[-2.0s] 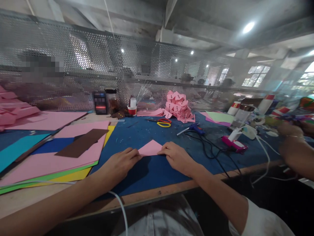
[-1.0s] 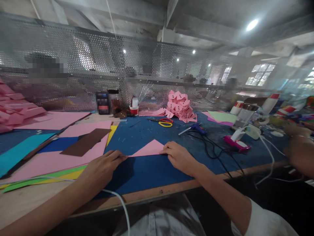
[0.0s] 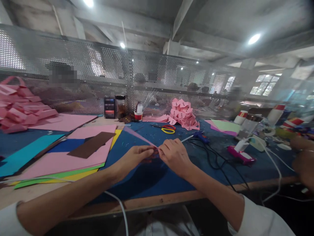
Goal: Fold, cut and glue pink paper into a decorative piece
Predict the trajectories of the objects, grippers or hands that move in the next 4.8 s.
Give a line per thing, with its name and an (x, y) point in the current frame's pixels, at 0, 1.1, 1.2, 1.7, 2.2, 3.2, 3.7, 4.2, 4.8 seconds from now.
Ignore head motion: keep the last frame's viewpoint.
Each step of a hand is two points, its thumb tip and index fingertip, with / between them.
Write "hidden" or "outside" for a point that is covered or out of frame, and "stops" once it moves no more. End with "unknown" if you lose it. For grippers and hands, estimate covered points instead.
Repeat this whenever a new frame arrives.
partly rolled pink paper triangle: (150, 144) (152, 141) (153, 143) (160, 150) (162, 144) (159, 143) (158, 145) (161, 151) (161, 154)
blue hot glue gun: (200, 136) (200, 136) (200, 136) (200, 136) (200, 136) (200, 135) (195, 120) (164, 127) (163, 134)
left hand: (156, 151)/(159, 150) (149, 139)/(148, 143) (151, 141)/(149, 145) (154, 149)/(155, 151) (151, 146)/(151, 148) (150, 146)/(149, 147) (151, 147)/(150, 148) (154, 151)/(154, 151) (156, 154)/(154, 153)
right hand: (161, 148)/(162, 151) (161, 136)/(162, 141) (162, 134)/(161, 137) (165, 132)/(165, 137) (169, 129)/(168, 136) (201, 137)/(204, 134) (191, 124)/(193, 124) (161, 134)/(162, 131) (161, 138)/(162, 134)

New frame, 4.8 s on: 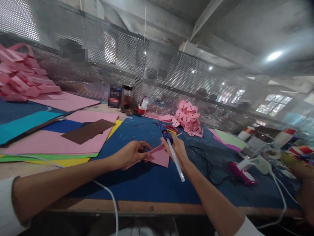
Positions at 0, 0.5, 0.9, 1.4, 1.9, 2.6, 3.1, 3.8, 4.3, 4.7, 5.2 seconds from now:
partly rolled pink paper triangle: (159, 156) (158, 156) (159, 156) (158, 157) (156, 157) (149, 159) (148, 160) (151, 150) stops
blue hot glue gun: (166, 135) (166, 134) (167, 136) (166, 136) (171, 134) (163, 153) (160, 156) (167, 159) (165, 167) (161, 159) (159, 158)
left hand: (154, 155)/(152, 153) (152, 153)/(149, 154) (153, 158)/(149, 155) (148, 158)/(148, 154) (140, 154)/(142, 156) (134, 158)/(135, 156) (138, 157)/(137, 157) (134, 155)/(140, 154) (139, 153)/(141, 153) (139, 154)/(140, 155) (137, 155)/(139, 154)
right hand: (162, 138)/(164, 134) (161, 139)/(163, 136) (162, 139)/(163, 136) (160, 140)/(162, 138) (164, 137)/(164, 135) (160, 162)/(160, 162) (158, 165)/(155, 158) (161, 162)/(163, 166) (159, 165)/(161, 165) (157, 166)/(159, 169) (155, 165)/(157, 167)

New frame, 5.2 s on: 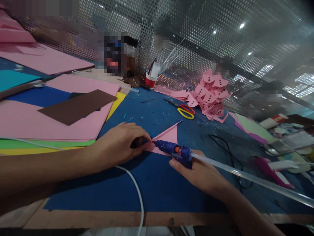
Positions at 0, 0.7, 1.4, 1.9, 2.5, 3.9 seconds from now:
partly rolled pink paper triangle: (166, 138) (166, 137) (163, 145) (164, 145) stops
blue hot glue gun: (176, 151) (176, 151) (179, 147) (182, 144) (185, 141) (200, 133)
right hand: (172, 160)/(173, 160) (173, 160)/(173, 159) (175, 156)/(176, 158) (178, 152)/(178, 152) (181, 148)/(179, 145) (190, 141)/(188, 147)

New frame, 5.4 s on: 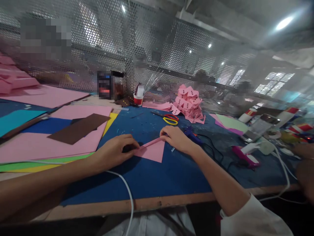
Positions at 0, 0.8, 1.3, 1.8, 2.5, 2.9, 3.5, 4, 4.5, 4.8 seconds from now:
partly rolled pink paper triangle: (154, 150) (153, 128) (141, 121) (146, 135) (142, 146) stops
left hand: (137, 150)/(141, 149) (142, 134)/(138, 136) (144, 136)/(141, 139) (135, 144)/(137, 143) (129, 155)/(135, 156) (127, 154)/(134, 157) (132, 160)/(135, 159) (134, 162)/(140, 157) (135, 162)/(139, 158) (133, 161)/(137, 158)
right hand: (162, 137)/(161, 138) (177, 118)/(177, 111) (145, 144)/(147, 144) (159, 145)/(160, 148) (157, 154)/(154, 154) (157, 159)/(151, 156) (156, 159)/(147, 155) (153, 160)/(144, 155) (153, 159)/(145, 156) (156, 159)/(148, 156)

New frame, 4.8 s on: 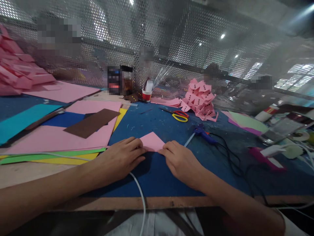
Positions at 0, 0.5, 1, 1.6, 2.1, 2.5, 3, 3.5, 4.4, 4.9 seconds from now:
left hand: (143, 157)/(146, 154) (142, 156)/(144, 153) (140, 154)/(137, 155) (140, 153)/(135, 155) (136, 152)/(131, 154) (130, 152)/(127, 153) (128, 154)/(126, 154) (128, 151)/(124, 155) (129, 153)/(127, 154) (130, 155)/(135, 150)
right hand: (166, 156)/(158, 153) (174, 156)/(165, 153) (176, 155)/(168, 153) (178, 154)/(171, 155) (178, 153)/(172, 154) (178, 153)/(173, 154) (178, 153)/(173, 155) (177, 154)/(174, 156) (177, 154)/(173, 155) (176, 156)/(168, 153)

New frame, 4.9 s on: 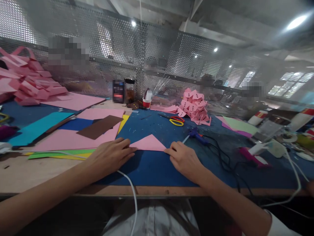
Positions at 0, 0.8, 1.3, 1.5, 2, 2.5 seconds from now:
left hand: (132, 153)/(136, 150) (138, 157)/(142, 152) (140, 157)/(146, 150) (140, 157)/(148, 151) (143, 158)/(149, 151) (142, 156)/(146, 152)
right hand: (172, 155)/(165, 153) (167, 154)/(159, 152) (161, 153)/(156, 151) (160, 154)/(153, 150) (159, 153)/(151, 149) (165, 153)/(160, 153)

